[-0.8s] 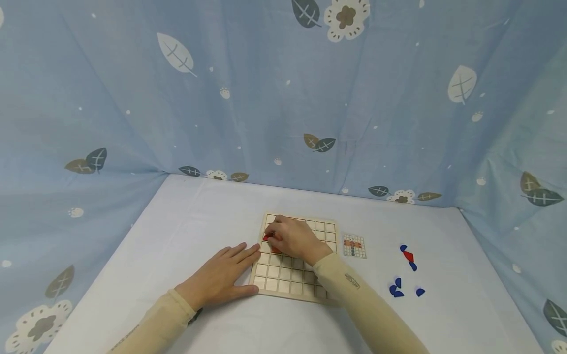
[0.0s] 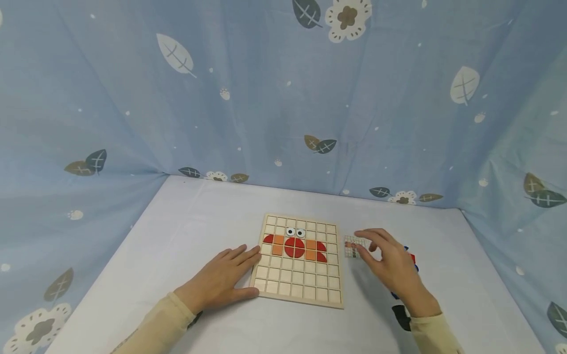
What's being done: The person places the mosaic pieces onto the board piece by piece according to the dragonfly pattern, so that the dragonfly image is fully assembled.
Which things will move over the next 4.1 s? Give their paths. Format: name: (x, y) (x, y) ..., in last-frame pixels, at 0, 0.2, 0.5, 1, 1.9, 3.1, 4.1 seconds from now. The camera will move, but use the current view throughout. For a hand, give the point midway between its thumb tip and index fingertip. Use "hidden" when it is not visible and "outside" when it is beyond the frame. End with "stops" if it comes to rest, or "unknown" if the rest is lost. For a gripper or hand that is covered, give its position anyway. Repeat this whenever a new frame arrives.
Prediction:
red quarter-circle piece: (413, 258) (413, 258) (413, 258) (410, 258) (408, 256) (388, 246) (298, 241)
right hand: (357, 245) (397, 250) (416, 260) (412, 266) (408, 264) (387, 252) (293, 244)

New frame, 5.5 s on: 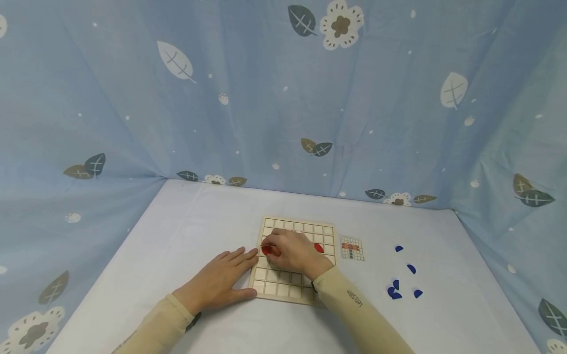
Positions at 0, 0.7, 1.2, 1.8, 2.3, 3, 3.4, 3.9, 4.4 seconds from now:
right hand: (264, 253) (262, 255) (264, 256) (302, 246) (373, 245) (416, 274) (411, 277) (409, 278) (406, 277)

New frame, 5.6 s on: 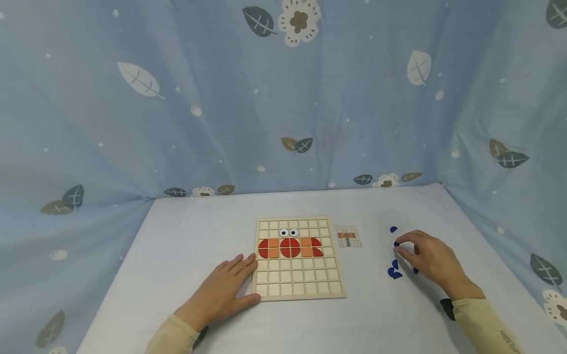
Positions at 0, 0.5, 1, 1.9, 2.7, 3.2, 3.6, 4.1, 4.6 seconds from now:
blue semicircle piece: (397, 244) (384, 239) (365, 241) (299, 260) (288, 263) stops
right hand: (398, 250) (386, 245) (366, 247) (298, 265) (284, 270) (286, 269) (288, 268) (300, 254) (371, 245)

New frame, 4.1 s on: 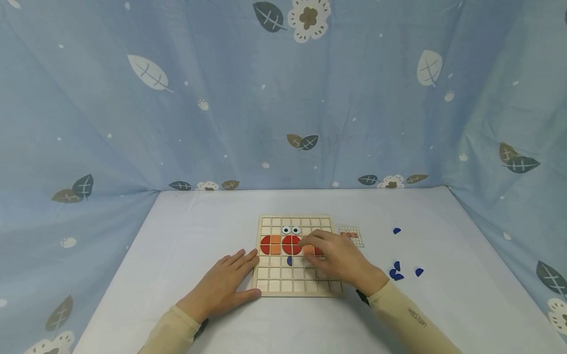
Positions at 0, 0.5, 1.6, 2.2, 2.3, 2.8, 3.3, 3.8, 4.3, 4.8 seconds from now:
blue semicircle piece: (419, 271) hidden (418, 270) (410, 268) (410, 268) (409, 270) (408, 270) (407, 269) (402, 262) (380, 254)
right hand: (301, 252) (374, 245) (419, 277) (413, 274) (413, 274) (409, 275) (408, 278) (407, 277) (402, 269) (380, 260)

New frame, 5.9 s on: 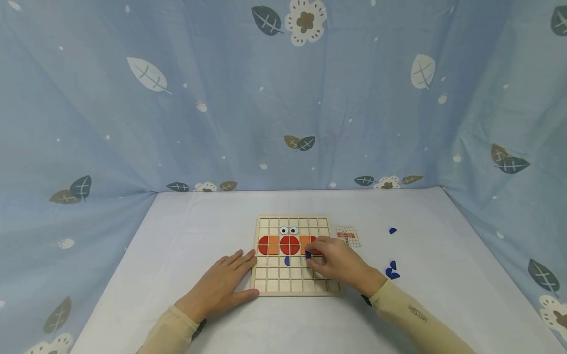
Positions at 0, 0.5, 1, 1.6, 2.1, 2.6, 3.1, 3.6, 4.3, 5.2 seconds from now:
blue semicircle piece: (308, 255) (294, 257) stops
blue semicircle piece: (392, 230) (392, 230) (392, 230) (392, 230) (392, 230) (392, 230) (392, 230) (393, 230) (393, 230) (354, 237)
right hand: (305, 259) (291, 261) (290, 265) (289, 265) (293, 262) (352, 231) (390, 232) (391, 235) (394, 235) (354, 242)

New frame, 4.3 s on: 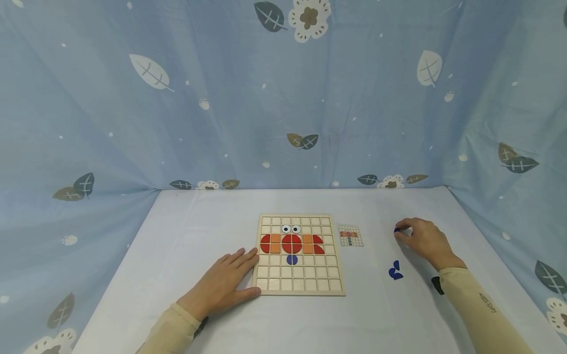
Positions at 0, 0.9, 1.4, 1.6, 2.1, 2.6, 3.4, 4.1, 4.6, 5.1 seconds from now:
blue semicircle piece: (397, 230) (357, 237) (331, 252) (317, 262) (294, 274) (288, 271) stops
right hand: (398, 235) (357, 241) (331, 257) (316, 267) (292, 280) (285, 276) (286, 279) (289, 276) (318, 269) (389, 264)

